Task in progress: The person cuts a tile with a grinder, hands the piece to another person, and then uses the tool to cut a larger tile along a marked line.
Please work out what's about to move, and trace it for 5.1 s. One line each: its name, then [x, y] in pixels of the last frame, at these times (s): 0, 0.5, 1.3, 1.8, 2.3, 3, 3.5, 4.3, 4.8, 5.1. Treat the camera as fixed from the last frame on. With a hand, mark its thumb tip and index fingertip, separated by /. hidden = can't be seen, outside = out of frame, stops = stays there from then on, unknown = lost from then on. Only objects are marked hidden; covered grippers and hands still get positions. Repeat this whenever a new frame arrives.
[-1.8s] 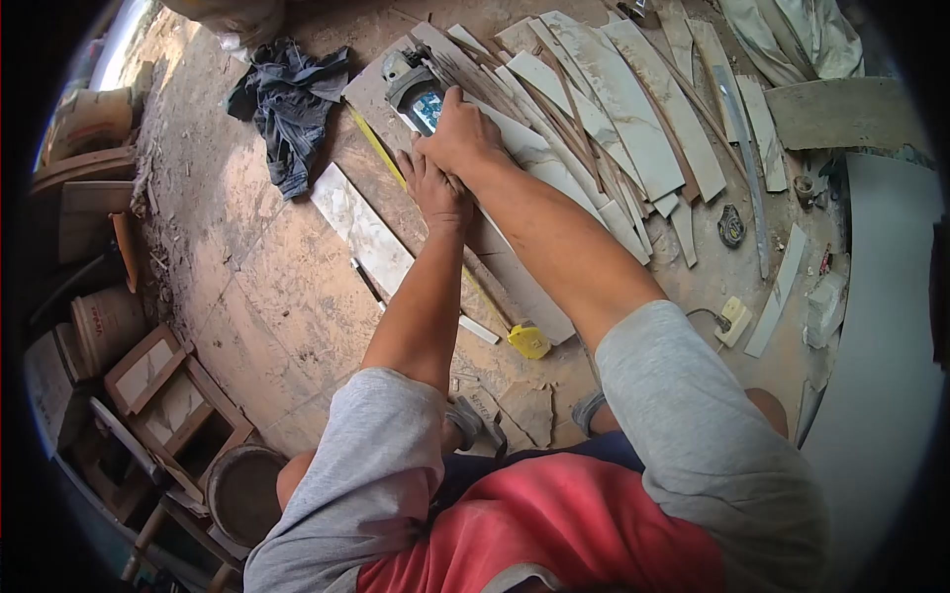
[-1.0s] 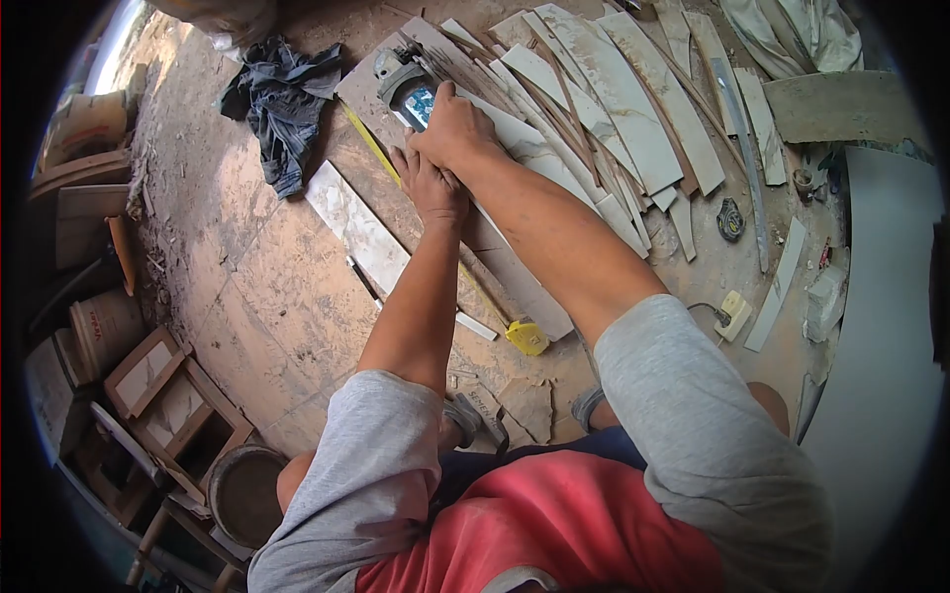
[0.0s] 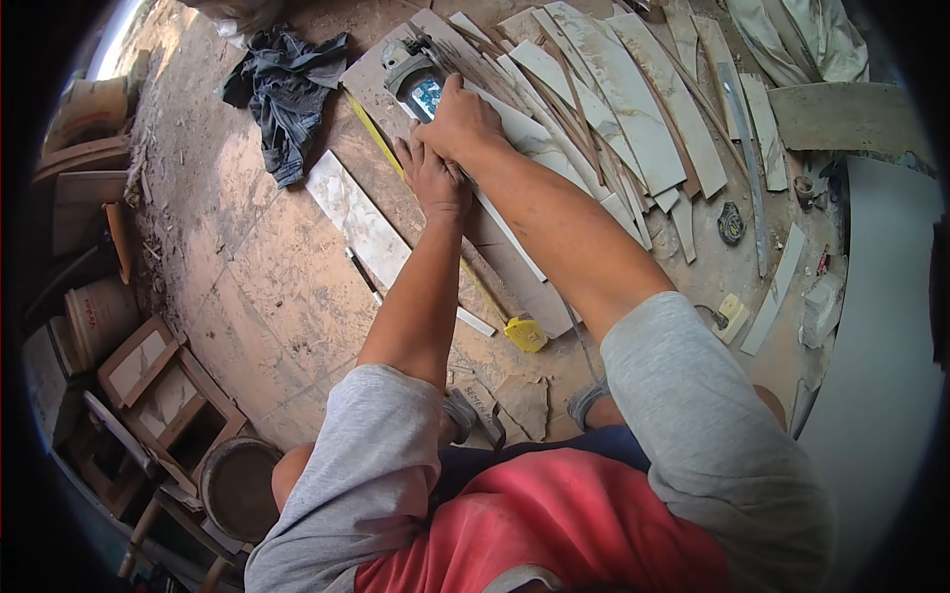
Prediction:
angle grinder with blue label: [425, 90] [425, 90] [426, 92] [426, 93] [428, 96] [431, 100] [434, 104] [441, 111] stops

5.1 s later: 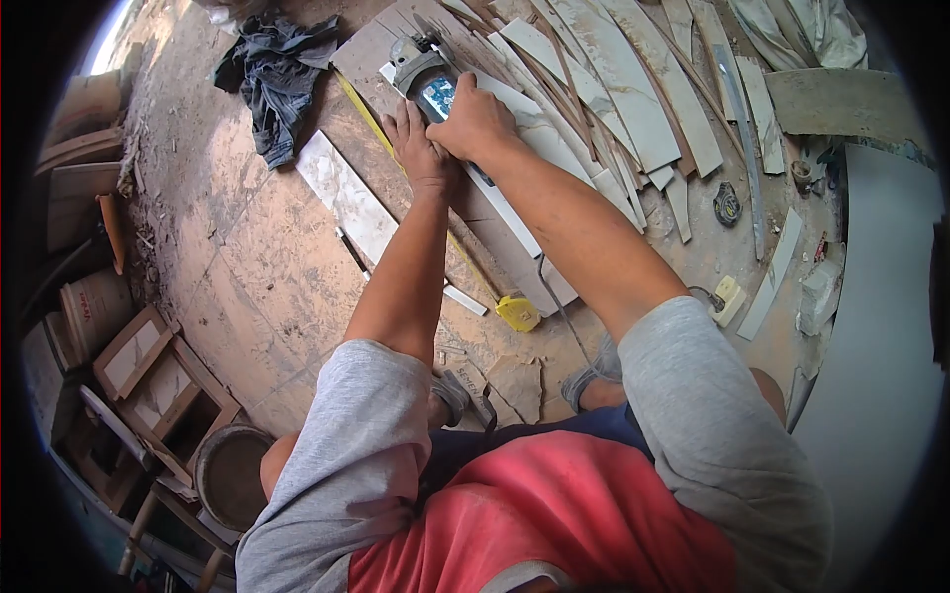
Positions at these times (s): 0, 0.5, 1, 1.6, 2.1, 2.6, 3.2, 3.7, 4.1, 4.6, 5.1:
angle grinder with blue label: [435, 90] [439, 95] [444, 99] [449, 103] [454, 109] [459, 116] [463, 120] [469, 127] [472, 132] [475, 136] [479, 140]
right hand: [438, 132]/[473, 90] [441, 134]/[476, 94] [448, 140]/[481, 94] [448, 143]/[485, 103] [456, 151]/[490, 108] [462, 158]/[494, 113] [465, 164]/[499, 118] [473, 171]/[505, 126] [477, 176]/[506, 132] [480, 179]/[510, 135] [484, 181]/[513, 137]

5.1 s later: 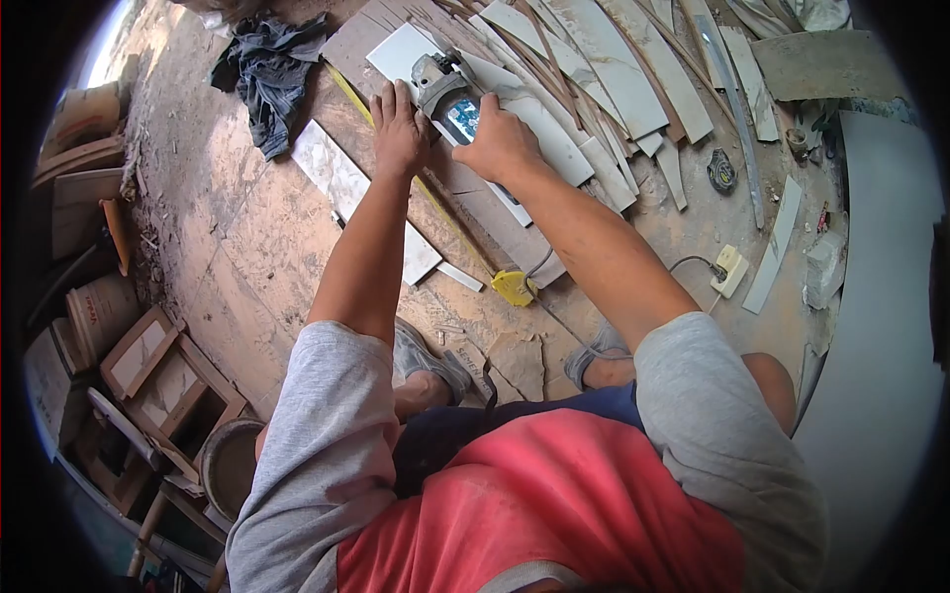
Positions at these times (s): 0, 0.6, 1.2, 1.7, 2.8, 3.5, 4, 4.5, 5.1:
angle grinder with blue label: [462, 113] [464, 116] [469, 121] [471, 125] [482, 134] [487, 140] [490, 143] [493, 147] [497, 152]
right hand: [468, 151]/[496, 109] [472, 155]/[496, 116] [473, 160]/[501, 123] [476, 163]/[505, 128] [490, 174]/[513, 134] [494, 180]/[518, 139] [495, 183]/[522, 146] unknown

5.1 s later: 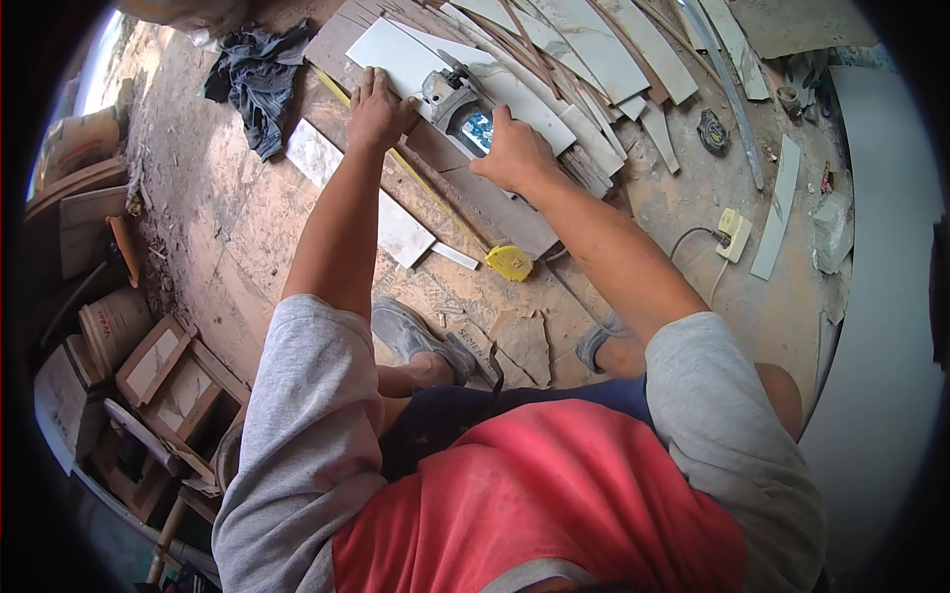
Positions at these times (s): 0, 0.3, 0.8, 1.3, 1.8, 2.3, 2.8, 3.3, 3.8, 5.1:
angle grinder with blue label: [473, 126] [476, 128] [480, 131] [484, 136] [489, 140] [494, 144] [498, 147] [502, 152] [507, 157] [518, 168]
right hand: [483, 163]/[507, 124] [485, 166]/[507, 126] [489, 170]/[511, 129] [493, 175]/[515, 134] [496, 178]/[521, 138] unknown

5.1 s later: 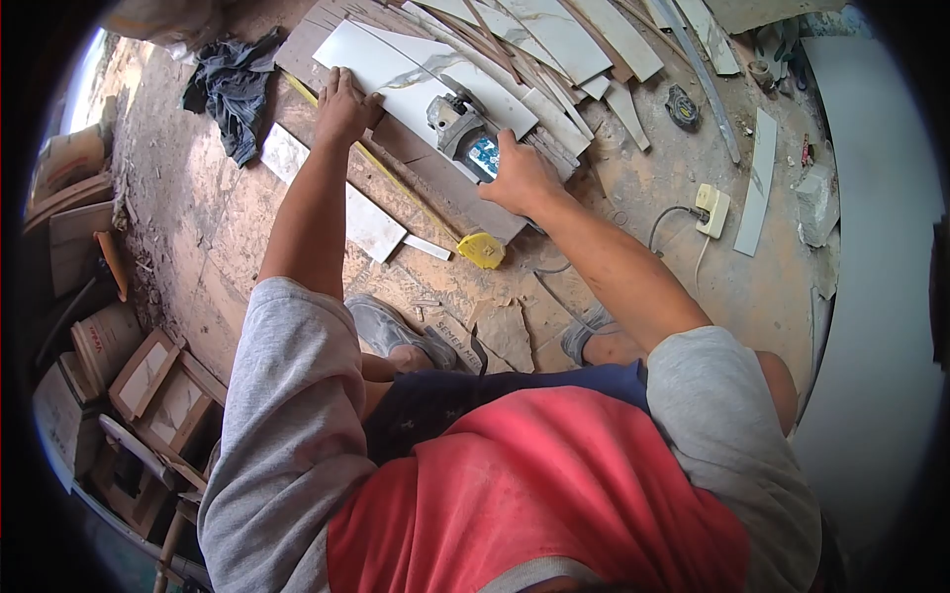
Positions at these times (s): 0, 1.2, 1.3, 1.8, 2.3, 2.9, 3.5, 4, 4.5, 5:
angle grinder with blue label: [479, 151] [492, 161] [493, 161] [500, 170] [507, 175] [513, 182] [519, 189] [519, 159] [390, 71] [344, 48]
right hand: [490, 190]/[509, 145] [502, 200]/[522, 158] [502, 201]/[523, 159] [509, 208]/[530, 166] [515, 212]/[536, 171] [520, 218]/[541, 176] [529, 230]/[549, 186] [526, 211]/[548, 168] [400, 109]/[424, 73] [351, 77]/[377, 43]

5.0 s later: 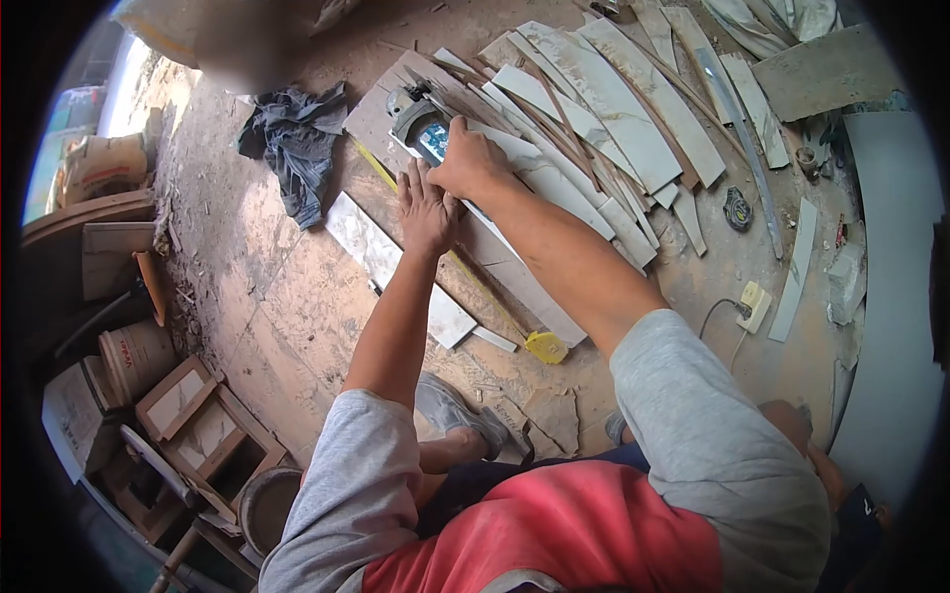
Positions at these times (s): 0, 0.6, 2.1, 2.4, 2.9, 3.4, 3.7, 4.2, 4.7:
angle grinder with blue label: [430, 138] [428, 136] [459, 162] [466, 171] [477, 180] [490, 192] [499, 200] [510, 212] [524, 225]
right hand: [439, 174]/[464, 135] [434, 170]/[460, 135] [463, 205]/[491, 159] [473, 212]/[498, 163] [484, 221]/[509, 174] [498, 233]/[521, 190] [508, 242]/[530, 199] [520, 251]/[540, 209] [530, 266]/[551, 221]

